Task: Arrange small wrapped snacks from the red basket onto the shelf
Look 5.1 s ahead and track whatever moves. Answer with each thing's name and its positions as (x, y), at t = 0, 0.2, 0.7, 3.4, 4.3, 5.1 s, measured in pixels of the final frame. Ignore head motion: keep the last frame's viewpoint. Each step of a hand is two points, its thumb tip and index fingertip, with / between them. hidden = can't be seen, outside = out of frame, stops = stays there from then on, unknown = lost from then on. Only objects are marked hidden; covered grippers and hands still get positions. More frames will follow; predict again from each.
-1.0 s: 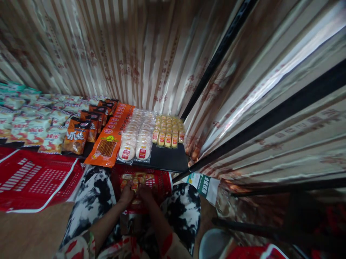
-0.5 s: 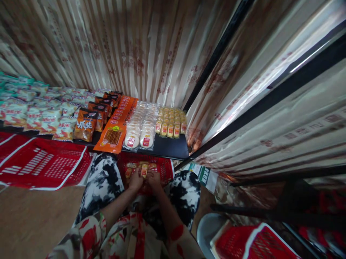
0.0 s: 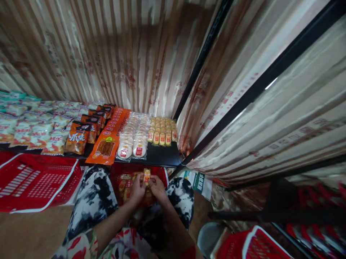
small yellow wrapped snack with red label: (146, 176) (151, 172) (159, 162) (175, 139) stops
left hand: (143, 182)/(145, 176) (147, 178)/(149, 172) (157, 168)/(158, 162) (172, 145)/(173, 144) (169, 148)/(172, 150) (164, 153)/(167, 153)
right hand: (149, 181)/(148, 178) (153, 177)/(151, 174) (162, 168)/(159, 163) (172, 151)/(175, 143) (171, 150)/(172, 142) (173, 150)/(172, 141)

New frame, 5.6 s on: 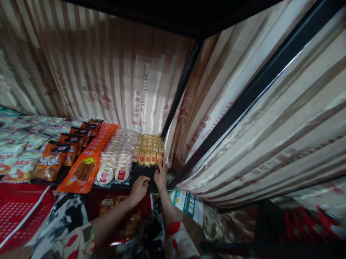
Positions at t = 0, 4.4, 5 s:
left hand: (145, 182)/(151, 181) (119, 220)/(122, 212) (122, 215)/(125, 209)
right hand: (158, 171)/(158, 161) (127, 212)/(120, 212) (132, 209)/(126, 211)

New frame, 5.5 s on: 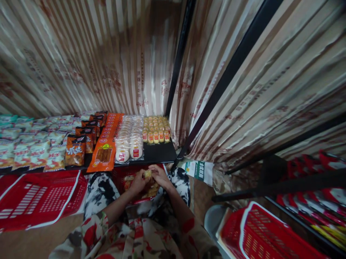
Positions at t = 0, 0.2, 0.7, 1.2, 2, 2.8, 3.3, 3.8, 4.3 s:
small yellow wrapped snack with red label: (148, 174) (147, 173) (149, 168) (153, 162) (160, 155) (166, 148) (171, 143) (172, 143) (171, 139)
left hand: (148, 178)/(147, 176) (148, 176)/(147, 175) (152, 168)/(150, 168) (155, 164)/(152, 161) (159, 157)/(157, 156) (162, 151)/(164, 148) (164, 147)/(170, 142) (170, 144)/(172, 139) (166, 143)/(170, 139)
right hand: (152, 175)/(148, 169) (150, 174)/(147, 168) (152, 171)/(150, 167) (156, 164)/(154, 162) (161, 160)/(161, 155) (165, 153)/(168, 147) (169, 147)/(173, 144) (171, 146)/(175, 144) (170, 142)/(175, 138)

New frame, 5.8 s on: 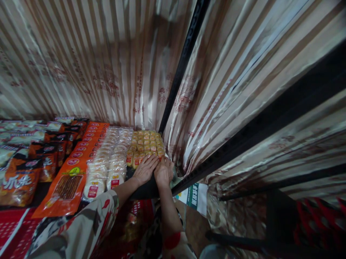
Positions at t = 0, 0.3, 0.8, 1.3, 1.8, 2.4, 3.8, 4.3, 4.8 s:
left hand: (155, 169)/(159, 162) (154, 169)/(159, 162) (152, 170)/(157, 161) (145, 179)/(146, 166) (144, 176)/(145, 165) (145, 174)/(145, 163) (140, 172)/(138, 158) (141, 166)/(138, 154) (141, 160)/(138, 150)
right hand: (161, 163)/(161, 156) (160, 163)/(161, 155) (161, 170)/(161, 159) (159, 173)/(160, 161) (159, 173)/(158, 162) (158, 170)/(156, 161) (155, 163)/(155, 159) (155, 163)/(155, 159) (150, 154)/(150, 148)

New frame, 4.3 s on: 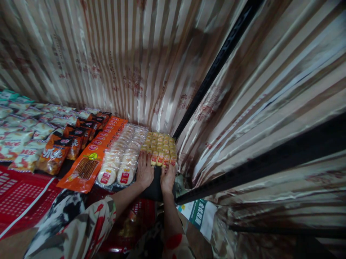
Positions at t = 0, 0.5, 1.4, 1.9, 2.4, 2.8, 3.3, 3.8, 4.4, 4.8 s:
left hand: (151, 167)/(150, 154) (152, 161)/(151, 150) (154, 158)/(154, 149) (154, 158)/(154, 149) (154, 158)/(154, 149) (154, 159)/(154, 150) (157, 160)/(157, 151) stops
right hand: (165, 166)/(165, 163) (162, 157)/(163, 151) (155, 141)/(157, 136) (152, 137)/(154, 133) (150, 135)/(152, 131) (151, 135)/(152, 132) (160, 139)/(162, 136) (165, 168)/(171, 161) (167, 172)/(171, 167) (166, 173)/(171, 167)

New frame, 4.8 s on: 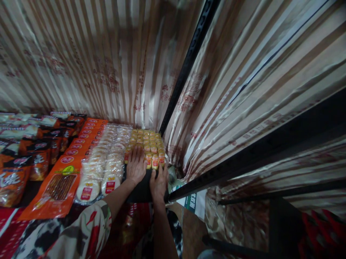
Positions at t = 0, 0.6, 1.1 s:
left hand: (145, 161)/(144, 150) (140, 164)/(136, 153) (142, 179)/(139, 165)

